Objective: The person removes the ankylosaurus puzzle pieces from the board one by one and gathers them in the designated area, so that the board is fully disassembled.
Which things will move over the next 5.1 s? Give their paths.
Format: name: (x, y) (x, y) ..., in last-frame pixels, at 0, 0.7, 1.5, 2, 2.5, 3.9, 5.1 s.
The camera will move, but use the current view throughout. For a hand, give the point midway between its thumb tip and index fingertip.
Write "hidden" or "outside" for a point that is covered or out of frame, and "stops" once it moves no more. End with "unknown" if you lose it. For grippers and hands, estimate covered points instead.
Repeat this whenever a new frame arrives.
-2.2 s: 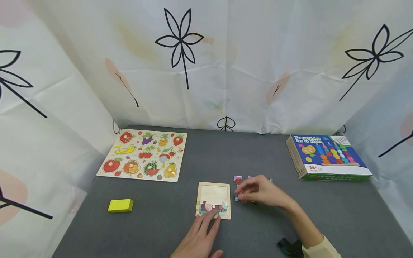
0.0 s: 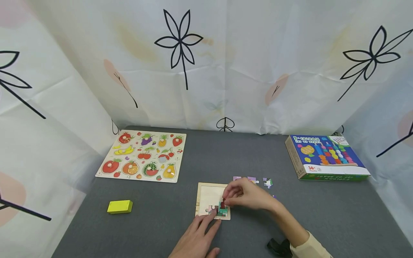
teal and red jigsaw corner piece: (222, 209) (239, 218) stops
mostly red jigsaw edge piece: (212, 209) (212, 209) (212, 209) (212, 209) (212, 209) (212, 211) (256, 216)
right hand: (224, 203) (239, 213) (240, 212) (240, 202) (224, 206) (211, 210) (256, 214)

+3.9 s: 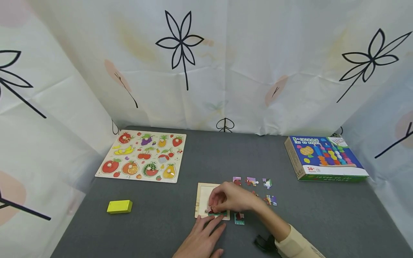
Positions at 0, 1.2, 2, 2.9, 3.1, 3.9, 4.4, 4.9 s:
mostly red jigsaw edge piece: (212, 211) (255, 216) (256, 221) stops
green and red jigsaw corner piece: (223, 213) (223, 213) (223, 213) (223, 213) (222, 210) (223, 211) (231, 209) (265, 212)
left hand: (225, 242) (225, 241) (225, 241) (225, 242) (225, 242) (225, 240) (223, 240) (203, 235)
right hand: (211, 210) (255, 215) (256, 215) (228, 210) (225, 208) (224, 208) (233, 205) (267, 208)

